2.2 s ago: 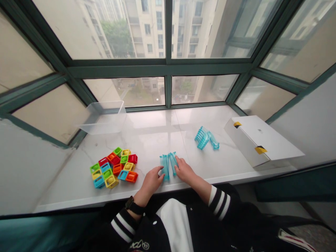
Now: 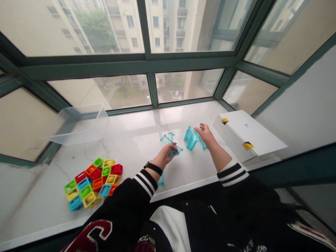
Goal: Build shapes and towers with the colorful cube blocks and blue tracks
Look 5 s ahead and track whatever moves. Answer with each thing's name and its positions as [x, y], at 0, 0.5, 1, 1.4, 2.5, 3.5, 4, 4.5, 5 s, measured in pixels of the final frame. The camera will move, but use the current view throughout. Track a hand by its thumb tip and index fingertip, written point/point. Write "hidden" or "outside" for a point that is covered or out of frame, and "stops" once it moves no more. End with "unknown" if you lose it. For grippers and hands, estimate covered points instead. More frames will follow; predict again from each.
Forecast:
stack of curved blue tracks: [191, 138] [187, 141] [152, 163] [151, 172] [144, 176] [148, 174] [147, 175] stops
straight blue track: [171, 143] [177, 136] [142, 155] [135, 168] [137, 165] [150, 166] hidden hidden hidden
straight blue track: [171, 145] [177, 138] [140, 158] [132, 171] [135, 168] [146, 169] [146, 169] [145, 167] [131, 161]
left hand: [176, 149]/[176, 144] [184, 142]/[184, 139] [149, 167]/[151, 160] [140, 178]/[143, 171] [142, 171]/[136, 163] [147, 183]/[146, 166] [142, 178]/[145, 167] [144, 177]/[146, 170] [133, 173]/[131, 169]
right hand: [195, 128]/[200, 124] [184, 140]/[185, 138] [153, 163]/[154, 156] [158, 166]/[158, 160] [155, 167]/[152, 158] [157, 162]/[155, 156] [159, 161]/[155, 155] [157, 165]/[152, 161] [157, 163]/[153, 161]

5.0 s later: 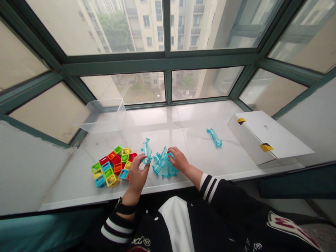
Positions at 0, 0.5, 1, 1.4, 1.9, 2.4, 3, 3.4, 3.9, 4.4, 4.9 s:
wavy blue track: [214, 137] [214, 137] [213, 136] [193, 143] [171, 150] [162, 153] [163, 147] [166, 154] [161, 158] stops
straight blue track: [147, 150] [165, 157] hidden hidden hidden hidden hidden hidden hidden hidden hidden
left hand: [149, 161]/[147, 157] [164, 167]/[170, 166] [162, 169]/[170, 164] [158, 168]/[165, 163] [157, 163]/[157, 159] [150, 159]/[146, 156] [157, 161]/[159, 155] [159, 162]/[159, 155] [153, 163]/[151, 156] [153, 157]/[150, 151] [154, 158]/[153, 153]
right hand: [170, 156]/[166, 154] [183, 149]/[179, 144] [214, 141]/[217, 138] [196, 150]/[197, 146] [175, 159]/[178, 155] [167, 160]/[170, 155] [167, 156]/[170, 156] [171, 159]/[171, 155] [169, 163]/[168, 154] [171, 160]/[173, 149] [172, 159]/[171, 149]

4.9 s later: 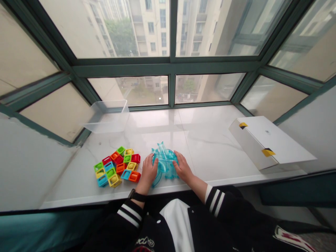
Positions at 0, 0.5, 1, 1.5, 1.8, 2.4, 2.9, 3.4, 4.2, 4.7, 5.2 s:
pile of blue tracks: [164, 163] [166, 163] [166, 163] [164, 162] [163, 162] [163, 162] [156, 162] stops
left hand: [156, 159]/[155, 155] [160, 169]/[158, 158] [165, 175]/[161, 161] [162, 169]/[159, 158] [161, 169]/[157, 159] [155, 166]/[152, 156] [149, 165]/[146, 156] [147, 165]/[145, 156] [167, 179]/[162, 189] stops
right hand: [174, 161]/[174, 151] [168, 147]/[166, 143] [164, 143]/[162, 143] [167, 164]/[166, 159] [168, 168]/[167, 158] [170, 164]/[169, 155] [164, 165]/[162, 155] [161, 164]/[160, 153] [187, 169]/[186, 173] stops

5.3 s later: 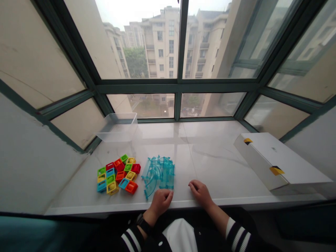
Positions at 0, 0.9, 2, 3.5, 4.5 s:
pile of blue tracks: [159, 175] [159, 175] [167, 175] [175, 178] [174, 178]
left hand: [171, 192]/[166, 202] [149, 171]/[149, 165] [161, 172]/[160, 167] [172, 190]/[173, 180] [177, 190]/[179, 181]
right hand: [190, 184]/[189, 188] [178, 173]/[175, 166] [170, 176]/[169, 165] [190, 189]/[186, 180] [186, 190]/[183, 185]

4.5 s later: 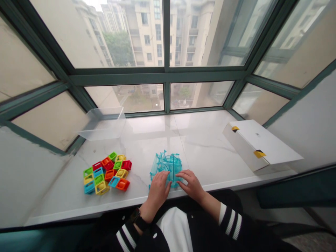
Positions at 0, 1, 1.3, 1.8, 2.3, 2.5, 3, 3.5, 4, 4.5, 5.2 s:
straight blue track: [174, 169] [188, 148] stops
left hand: [170, 182]/[171, 173] [147, 182]/[144, 171] [147, 181]/[144, 171] [147, 181]/[144, 172] [147, 181]/[145, 171] [147, 181]/[145, 171] [148, 181]/[146, 171] stops
right hand: [178, 181]/[176, 176] [191, 157]/[189, 154] [190, 159]/[188, 155] [191, 159]/[188, 156] [190, 159]/[187, 157] [190, 159]/[187, 156] [190, 159]/[187, 157] [190, 159]/[187, 157] [190, 159]/[187, 156] [189, 163]/[187, 157] [178, 165]/[175, 158]

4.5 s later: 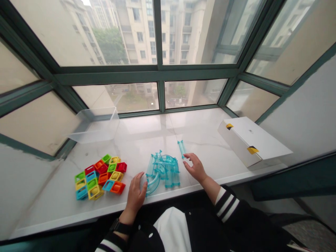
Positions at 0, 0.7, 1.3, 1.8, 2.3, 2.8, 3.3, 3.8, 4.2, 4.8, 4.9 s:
wavy blue track: hidden hidden [159, 165] [161, 169] [170, 166] [211, 144] [209, 145] stops
left hand: [145, 182]/[143, 173] [145, 182]/[144, 173] [141, 171]/[139, 161] [147, 170]/[146, 160] [153, 172]/[147, 157] [137, 181]/[137, 172] [138, 180]/[137, 172] [138, 180]/[137, 171] [137, 179]/[137, 171] [140, 179]/[141, 173] [140, 179]/[141, 173]
right hand: [185, 162]/[183, 156] [174, 165]/[171, 158] [172, 170]/[171, 160] [174, 174]/[172, 163] [184, 170]/[184, 160] [212, 150]/[217, 148] [210, 152]/[215, 150] [210, 152]/[215, 149] [210, 152]/[215, 149] [203, 158]/[204, 154] [191, 161]/[190, 157]

